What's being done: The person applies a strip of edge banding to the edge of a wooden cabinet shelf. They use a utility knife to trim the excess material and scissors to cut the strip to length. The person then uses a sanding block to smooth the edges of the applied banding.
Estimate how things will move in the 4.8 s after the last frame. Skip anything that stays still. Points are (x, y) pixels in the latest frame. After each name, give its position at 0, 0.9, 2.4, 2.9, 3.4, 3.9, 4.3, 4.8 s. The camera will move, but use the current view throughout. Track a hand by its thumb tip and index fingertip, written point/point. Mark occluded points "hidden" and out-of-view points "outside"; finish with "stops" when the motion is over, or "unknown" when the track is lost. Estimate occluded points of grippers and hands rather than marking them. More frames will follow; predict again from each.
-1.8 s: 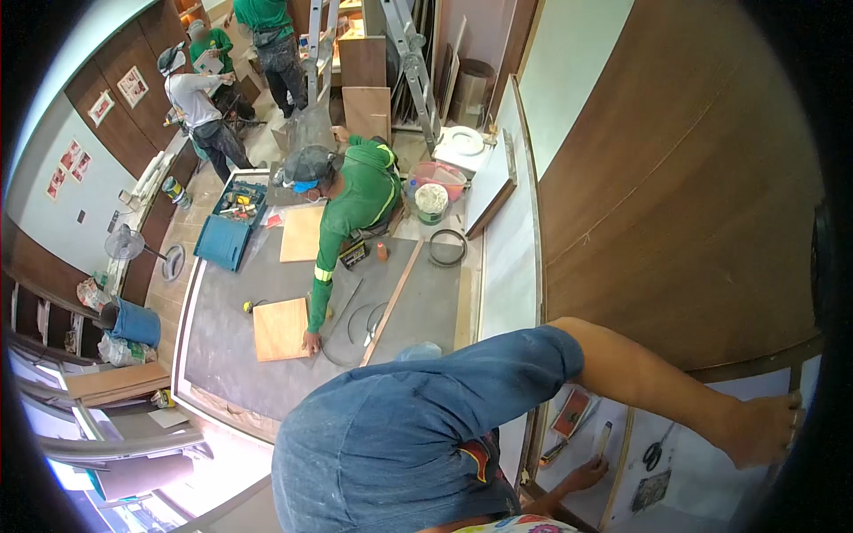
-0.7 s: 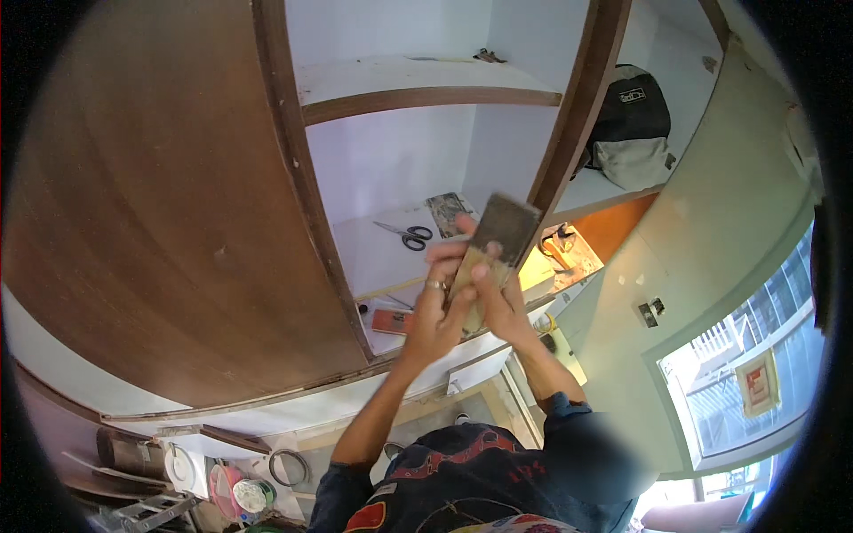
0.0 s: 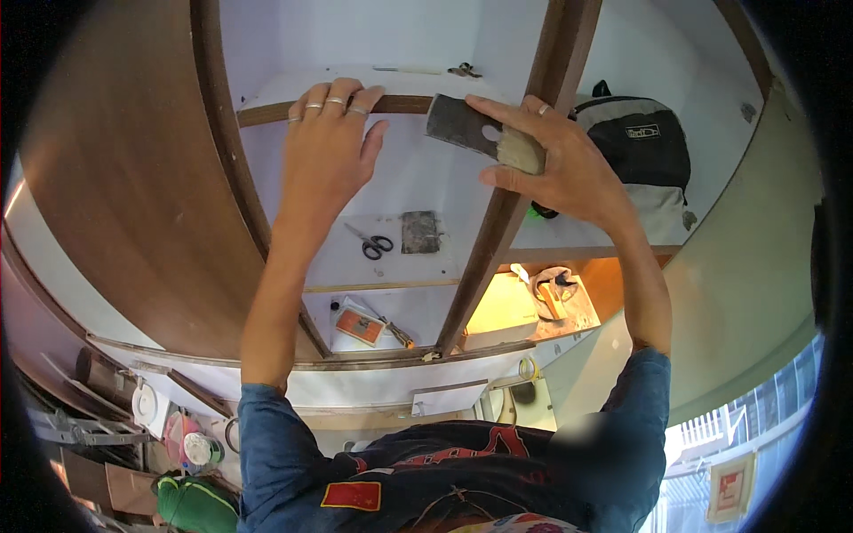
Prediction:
flat steel blade with taped handle: (486, 135) (432, 107) (432, 108) (433, 100) (434, 96) (431, 98) (422, 94) (416, 94)
left hand: (377, 125)/(375, 93) (411, 113)/(419, 116) (426, 123)/(431, 115) (425, 107)/(435, 106) (423, 99)/(431, 99) (423, 105)/(419, 101) (417, 100)/(415, 99) (412, 100)/(407, 99)
right hand: (492, 175)/(475, 104) (473, 111)/(435, 88) (470, 127)/(437, 95) (472, 109)/(444, 87) (472, 107)/(439, 85) (474, 111)/(436, 86) (464, 106)/(429, 83) (456, 103)/(426, 82)

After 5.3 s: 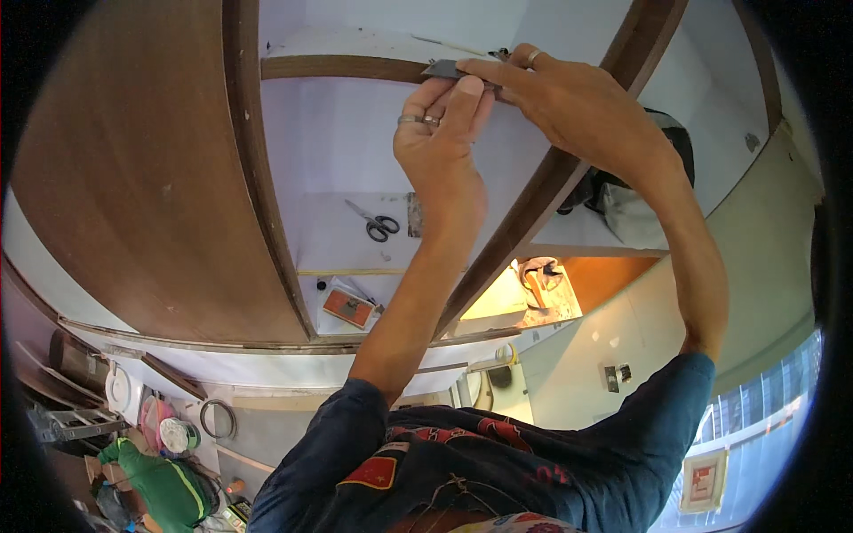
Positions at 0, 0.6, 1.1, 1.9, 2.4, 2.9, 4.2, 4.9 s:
flat steel blade with taped handle: (471, 77) (457, 72) (439, 70) (433, 66) (420, 64) (403, 52) (374, 48) (363, 58)
left hand: (466, 83)/(452, 79) (452, 77)/(437, 77) (436, 71)/(424, 72) (427, 73)/(416, 70) (414, 67)/(396, 66) (404, 60)/(384, 62) (377, 53)/(357, 58) (357, 60)/(340, 65)
right hand: (517, 88)/(475, 60) (509, 83)/(457, 53) (486, 80)/(442, 50) (483, 79)/(432, 47) (463, 75)/(420, 46) (447, 68)/(413, 42) (414, 59)/(384, 42) (407, 57)/(368, 41)

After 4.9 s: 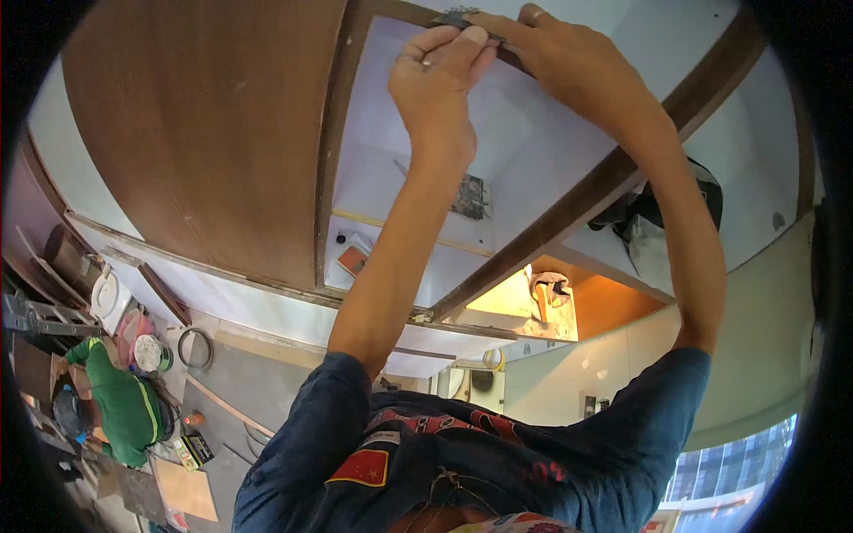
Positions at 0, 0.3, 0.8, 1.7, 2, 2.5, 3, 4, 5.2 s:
flat steel blade with taped handle: (477, 28) (474, 20) (474, 20) (444, 12) (447, 16) (442, 13) (434, 11) (419, 1) (405, 325)
left hand: (474, 27)/(453, 27) (472, 22)/(452, 21) (470, 22)/(449, 23) (447, 14)/(426, 17) (443, 17)/(429, 19) (438, 16)/(420, 17) (430, 12)/(412, 16) (415, 4)/(406, 5) (444, 48)/(478, 26)
right hand: (516, 40)/(483, 16) (509, 33)/(481, 11) (513, 39)/(478, 10) (492, 27)/(451, 1) (490, 28)/(457, 3) (486, 27)/(449, 2) (477, 19)/outside (452, 12)/outside (402, 334)/(393, 312)

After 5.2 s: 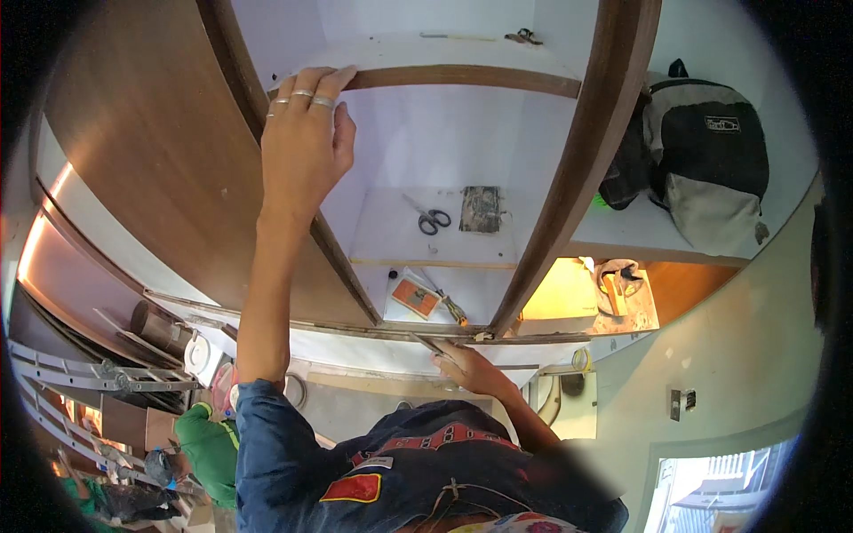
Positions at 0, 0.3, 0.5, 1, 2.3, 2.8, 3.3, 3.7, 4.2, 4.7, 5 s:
flat steel blade with taped handle: (441, 353) (439, 364) (458, 363) (458, 335) (572, 95) (571, 89) (560, 83) (557, 82) (551, 81) (544, 79) (535, 74)
left hand: (338, 104)/(353, 67) (339, 105)/(352, 67) (339, 104)/(350, 67) (414, 101)/(420, 56) (541, 95)/(551, 97) (553, 90)/(547, 85) (544, 84)/(543, 84) (538, 82)/(546, 80) (532, 83)/(538, 80) (527, 81)/(529, 81) (522, 75)/(522, 74)
right hand: (436, 362)/(430, 342) (442, 369)/(431, 364) (459, 352)/(446, 362) (468, 326)/(452, 330) (606, 118)/(573, 74) (609, 107)/(574, 69) (612, 98)/(566, 64) (606, 97)/(560, 60) (597, 95)/(556, 62) (594, 97)/(542, 60) (578, 91)/(534, 58)

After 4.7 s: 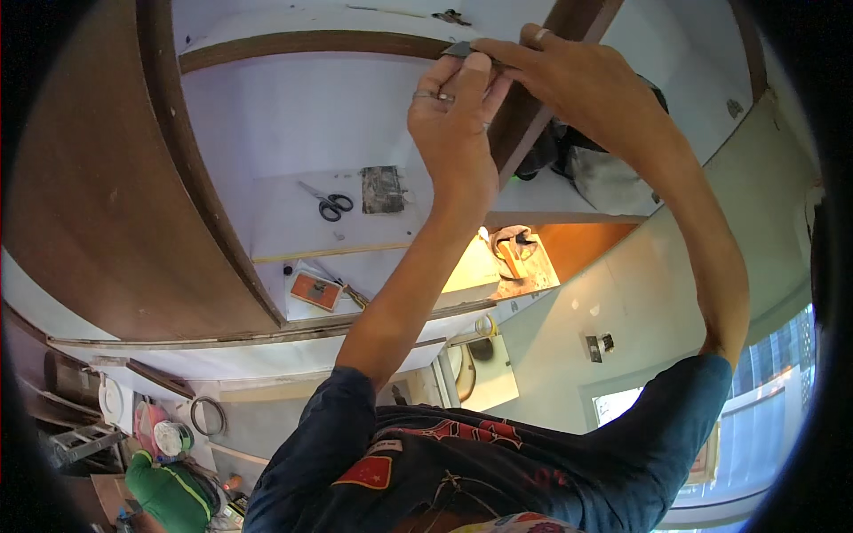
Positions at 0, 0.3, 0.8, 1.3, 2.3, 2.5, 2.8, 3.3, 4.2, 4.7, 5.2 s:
flat steel blade with taped handle: (488, 59) (478, 54) (472, 52) (470, 53) (449, 48) (450, 45) (445, 43) (433, 36) (418, 36) (396, 31) (522, 108)
left hand: (478, 60)/(471, 59) (472, 53)/(463, 52) (461, 53)/(453, 54) (457, 55)/(444, 52) (438, 49)/(430, 49) (437, 47)/(430, 46) (430, 46)/(426, 45) (415, 43)/(413, 40) (405, 40)/(401, 41) (385, 36)/(376, 37) (350, 65)/(352, 25)
right hand: (532, 80)/(487, 41) (517, 73)/(479, 38) (520, 69)/(472, 34) (522, 71)/(467, 34) (493, 60)/(450, 28) (489, 58)/(455, 24) (481, 59)/(445, 22) (464, 51)/(435, 17) (456, 44)/(426, 17) (442, 38)/(391, 11) (512, 138)/(499, 82)

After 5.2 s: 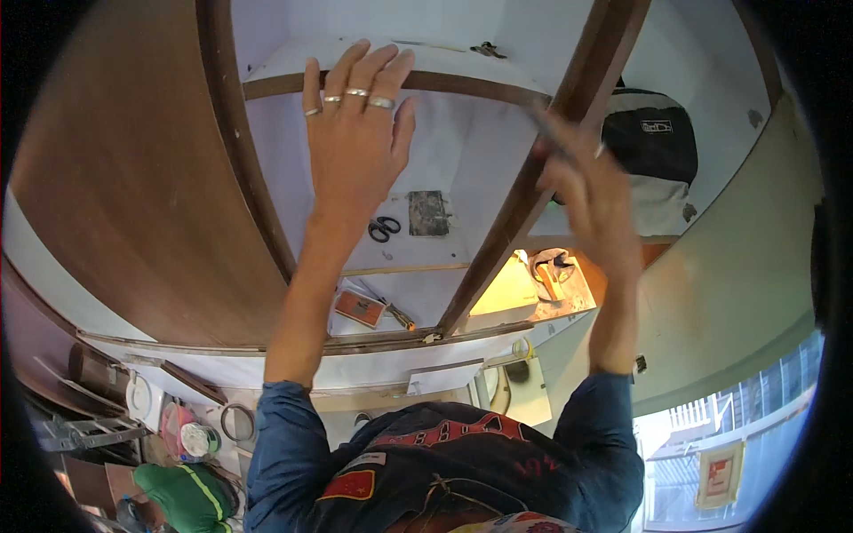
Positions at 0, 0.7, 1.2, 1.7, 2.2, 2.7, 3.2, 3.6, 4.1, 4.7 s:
flat steel blade with taped handle: (557, 140) (474, 321) (489, 352) (470, 379) (394, 363) (405, 373) (417, 253) (437, 97) (452, 86) (458, 81)
left hand: (405, 99)/(406, 63) (399, 100)/(413, 67) (493, 332)/(507, 314) (473, 339)/(476, 333) (384, 322)/(394, 312) (372, 323)/(390, 299) (389, 245)/(419, 198) (380, 118)/(434, 83) (382, 83)/(454, 72) (397, 70)/(465, 71)
right hand: (549, 167)/(536, 117) (473, 332)/(467, 308) (491, 354)/(474, 332) (482, 371)/(453, 360) (392, 366)/(388, 348) (421, 365)/(410, 350) (447, 228)/(440, 229) (472, 82)/(447, 86) (490, 87)/(458, 81) (497, 87)/(444, 74)

